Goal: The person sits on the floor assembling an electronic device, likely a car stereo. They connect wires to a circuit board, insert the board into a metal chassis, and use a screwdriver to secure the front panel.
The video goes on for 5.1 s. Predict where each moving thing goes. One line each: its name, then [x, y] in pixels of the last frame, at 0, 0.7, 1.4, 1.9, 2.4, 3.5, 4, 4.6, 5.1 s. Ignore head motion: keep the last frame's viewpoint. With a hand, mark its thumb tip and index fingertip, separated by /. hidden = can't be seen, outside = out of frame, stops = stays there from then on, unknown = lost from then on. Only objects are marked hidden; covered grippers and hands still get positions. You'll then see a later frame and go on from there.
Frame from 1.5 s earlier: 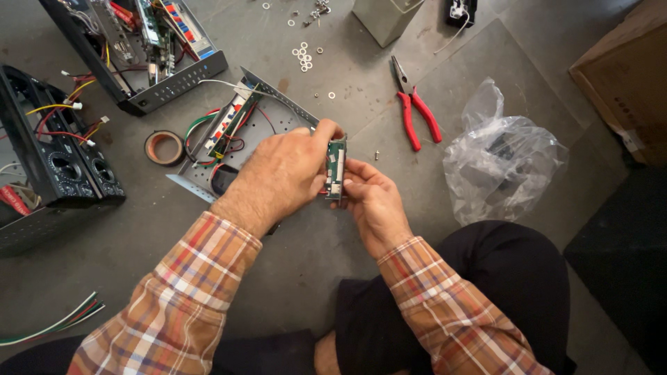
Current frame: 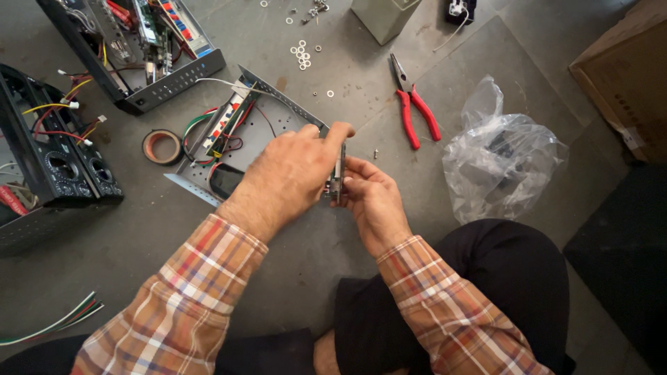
green circuit board module with grey faceplate: [339, 173] [338, 186] [340, 166] [343, 163] [339, 161] [340, 160] [342, 161] [340, 159] [342, 154]
left hand: [325, 175]/[342, 131] [330, 185]/[348, 129] [327, 168]/[350, 120] [323, 174]/[337, 124] [323, 169]/[330, 121] [320, 166]/[326, 138] [325, 171]/[328, 140] [313, 168]/[316, 131] [316, 169]/[319, 132]

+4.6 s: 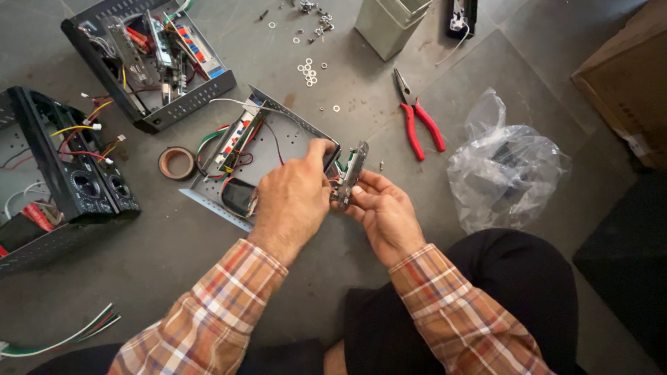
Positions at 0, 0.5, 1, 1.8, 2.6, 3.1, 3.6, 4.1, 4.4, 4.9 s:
green circuit board module with grey faceplate: [351, 175] [353, 171] [347, 171] [349, 174] [352, 176] [335, 174] [331, 178] [304, 191] [279, 219] [190, 231]
metal stereo chassis with black front panel: [263, 162] [263, 162] [263, 162] [263, 162] [263, 162] [263, 162] [260, 163] [268, 218] [251, 264] [189, 263]
left hand: [326, 184]/[328, 149] [328, 185]/[331, 150] [329, 183]/[328, 148] [327, 184]/[325, 150] [332, 187]/[331, 152] [297, 181]/[299, 157] [325, 191]/[301, 175] [301, 200]/[271, 187] [268, 220]/[257, 233] [184, 196]/[195, 230]
right hand: [357, 188]/[348, 170] [358, 186]/[349, 168] [354, 180]/[346, 168] [351, 189]/[345, 177] [351, 191]/[349, 180] [331, 188]/[331, 179] [319, 200]/[312, 195] [302, 227]/[362, 151] [270, 270]/[316, 147] [182, 270]/[171, 162]

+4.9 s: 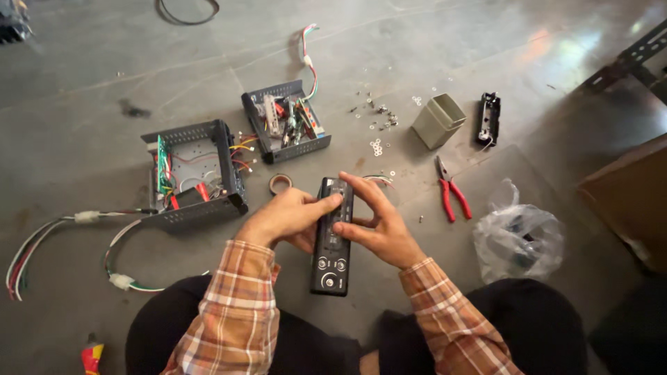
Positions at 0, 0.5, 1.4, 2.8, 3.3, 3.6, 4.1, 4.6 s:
green circuit board module with grey faceplate: [336, 217] [336, 224] [330, 225] [327, 221] [328, 227] [325, 229] [330, 225] [334, 226]
left hand: [335, 198]/[324, 224] [338, 185]/[328, 223] [329, 183]/[326, 220] [317, 191]/[319, 216] [319, 191]/[319, 214] [314, 190]/[317, 220] [332, 214]/[327, 214] [333, 212]/[330, 216]
right hand: [338, 230]/[344, 176] [341, 208]/[345, 179] [332, 259]/[332, 179] [326, 253]/[322, 175] [332, 261]/[319, 190] [331, 261]/[322, 185] [337, 253]/[340, 195] [339, 259]/[339, 195]

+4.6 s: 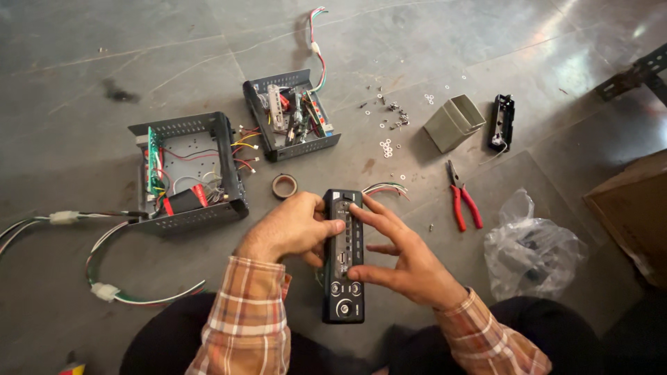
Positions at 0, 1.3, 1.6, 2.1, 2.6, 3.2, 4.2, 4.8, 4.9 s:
metal stereo chassis with black front panel: [342, 256] [339, 251] [346, 239] [335, 236] [338, 233] [343, 242] [341, 252] stops
left hand: [342, 222]/[336, 225] [337, 222]/[328, 219] [339, 211]/[329, 213] [329, 242]/[311, 229] [333, 246]/[314, 234] [341, 219]/[327, 230] stops
right hand: [351, 279]/[352, 206] [502, 199]/[519, 162] [452, 159]/[450, 145] [415, 129]/[417, 123] [432, 123]/[431, 125] [380, 199]/[373, 193] [357, 278]/[353, 263] [366, 277]/[362, 260] [365, 279]/[362, 264]

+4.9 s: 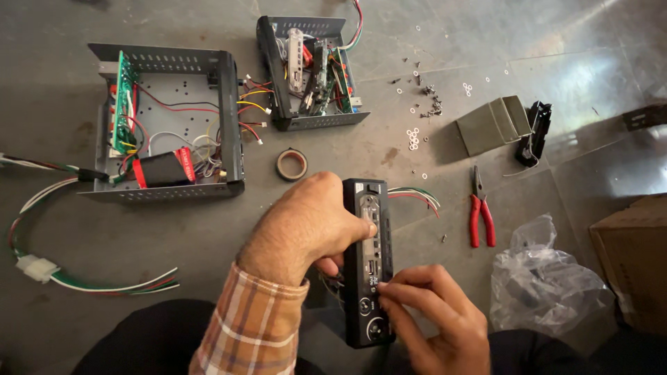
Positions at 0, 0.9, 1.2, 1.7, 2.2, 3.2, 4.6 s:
stubby red screwdriver: [435, 298] [460, 248] [463, 299] [425, 299] [422, 291] [414, 286] [406, 293]
left hand: [370, 229]/[348, 238] [371, 226]/[351, 233] [372, 227]/[347, 234] [373, 226]/[349, 234] [371, 230]/[347, 234] [368, 229]/[347, 231] [370, 225]/[353, 224]
right hand: [385, 302]/[386, 285] [456, 269]/[465, 244] [463, 309]/[486, 259] [423, 309]/[453, 285] [418, 299]/[446, 274] [412, 294]/[435, 258] [409, 308]/[416, 269]

